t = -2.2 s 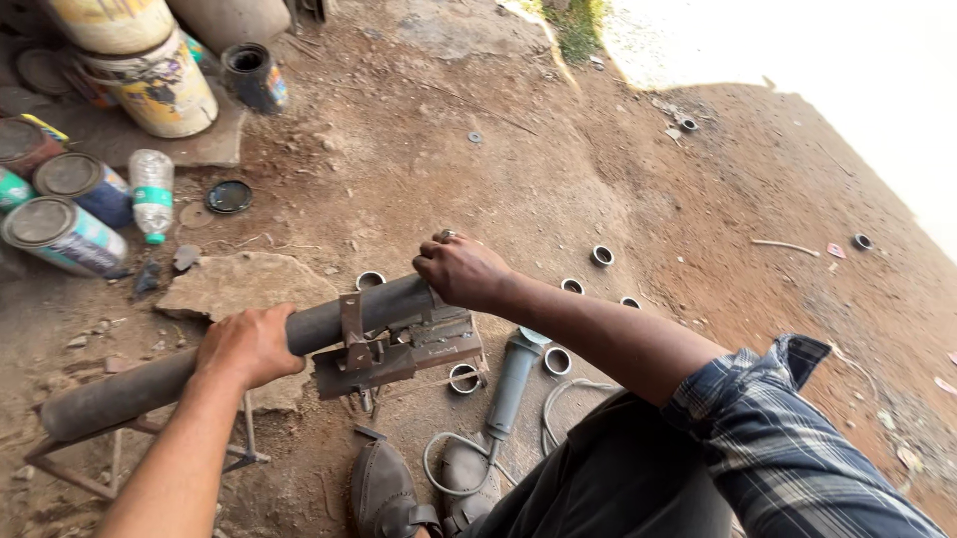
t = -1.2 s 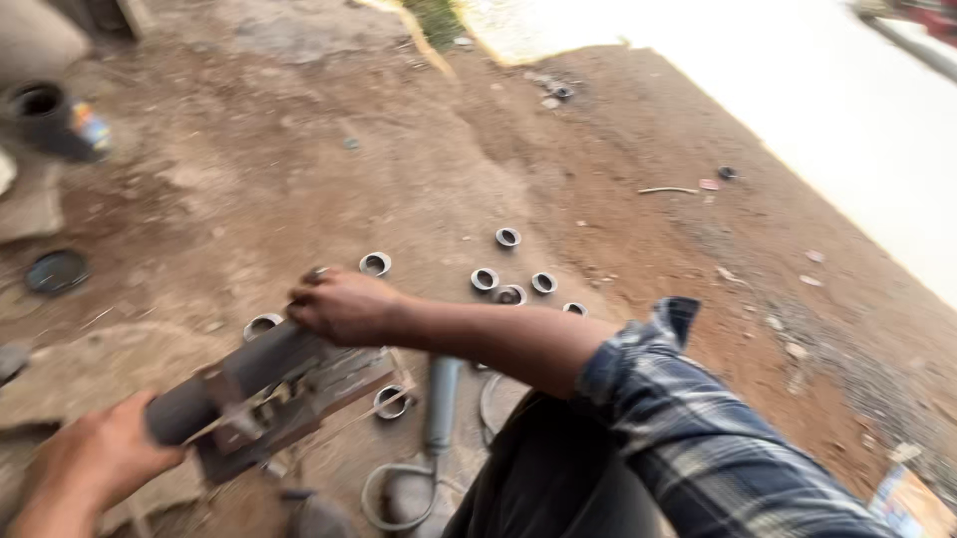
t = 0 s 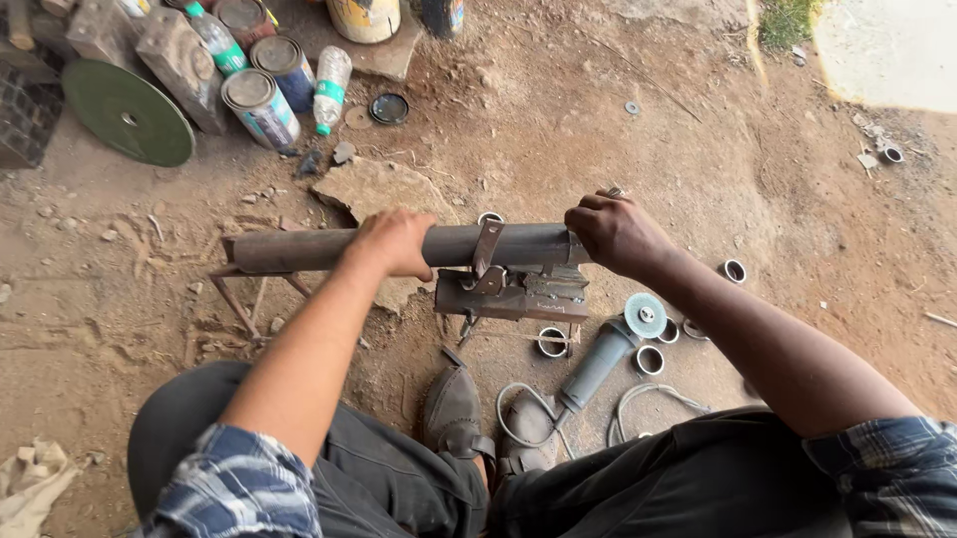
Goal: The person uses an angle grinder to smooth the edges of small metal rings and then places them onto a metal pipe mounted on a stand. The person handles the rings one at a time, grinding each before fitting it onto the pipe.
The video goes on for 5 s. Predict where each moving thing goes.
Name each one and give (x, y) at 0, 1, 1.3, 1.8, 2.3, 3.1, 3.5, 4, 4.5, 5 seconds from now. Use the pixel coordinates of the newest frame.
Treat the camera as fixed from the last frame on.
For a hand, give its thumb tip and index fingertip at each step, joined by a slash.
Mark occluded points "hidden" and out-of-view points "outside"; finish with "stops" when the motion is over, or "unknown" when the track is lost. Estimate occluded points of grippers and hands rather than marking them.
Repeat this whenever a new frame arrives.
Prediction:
left hand: (423, 277)/(426, 238) (411, 269)/(418, 248) (415, 270)/(420, 240) (409, 254)/(421, 240) (422, 280)/(424, 237) (415, 267)/(415, 241) (411, 257)/(427, 228) (406, 274)/(418, 226) (417, 280)/(415, 246) (413, 266)/(423, 230)

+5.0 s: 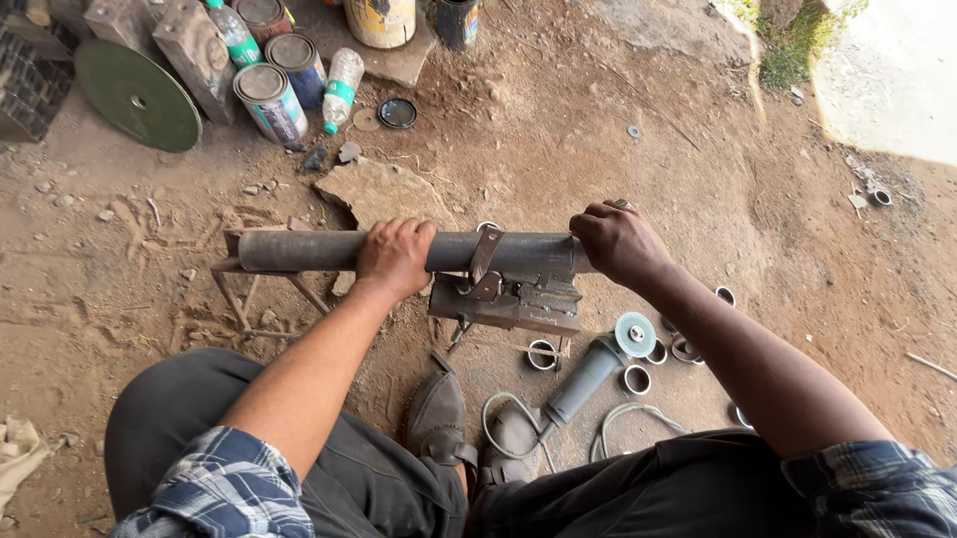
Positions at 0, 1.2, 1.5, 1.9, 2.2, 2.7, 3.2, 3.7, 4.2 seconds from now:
small white chalk piece: hidden (545, 240) (528, 247) (417, 194) (416, 204) (429, 210) stops
left hand: (411, 266)/(424, 230) (530, 266)/(519, 235) (538, 263)/(525, 242) (417, 194)/(414, 203) (415, 208)/(408, 217) (428, 212)/(424, 214) stops
right hand: (573, 235)/(577, 233) (555, 244)/(552, 237) (540, 251)/(534, 246) (577, 288)/(581, 213) (571, 281)/(568, 216) (573, 265)/(576, 241) (578, 274)/(582, 254) (565, 289)/(556, 237) (562, 279)/(564, 250)

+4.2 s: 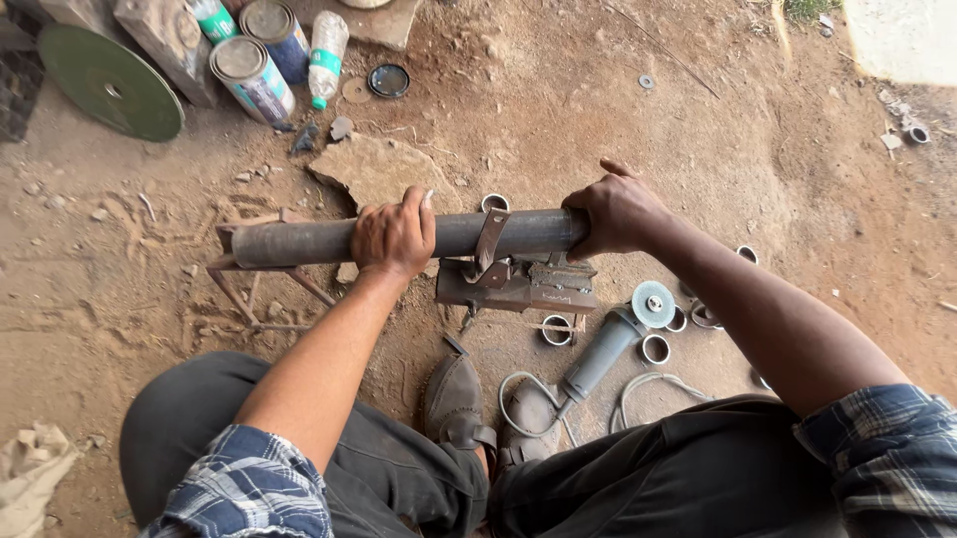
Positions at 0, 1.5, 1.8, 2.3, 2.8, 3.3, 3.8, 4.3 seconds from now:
right hand: (573, 258)/(574, 226) (594, 269)/(583, 179) (595, 261)/(586, 181) (588, 254)/(580, 199) (577, 254)/(570, 215) (575, 257)/(567, 211) (572, 255)/(566, 216) (584, 256)/(576, 175)

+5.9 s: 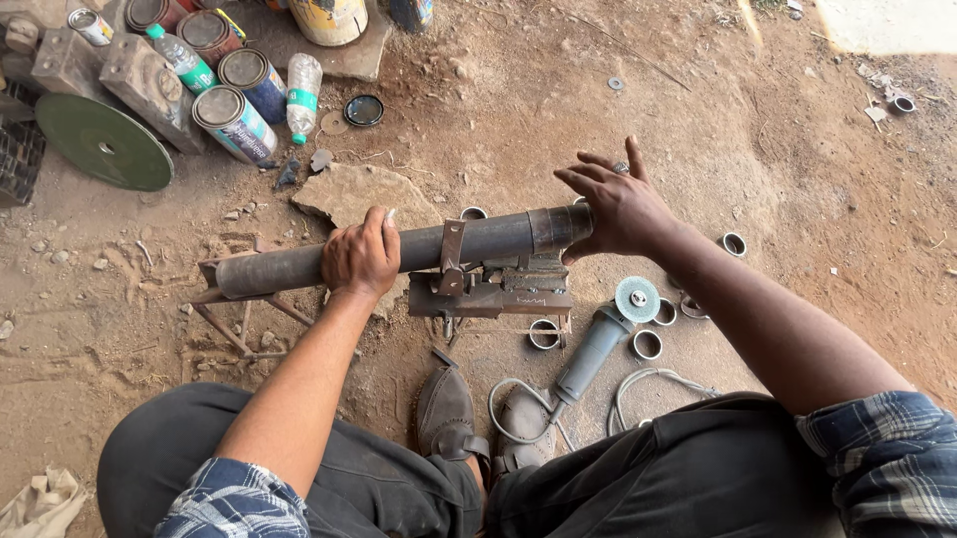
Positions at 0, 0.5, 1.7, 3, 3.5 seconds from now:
small white chalk piece: (390, 215) (391, 214) hidden (563, 176) (558, 188)
left hand: (388, 219)/(384, 219) (388, 218)/(384, 214) (462, 212)/(462, 203) (380, 279)/(393, 228) (389, 280)/(396, 223)
right hand: (565, 265)/(555, 172) (545, 256)/(535, 210) (535, 226)/(533, 177) (572, 182)/(567, 173) (566, 192)/(559, 181)

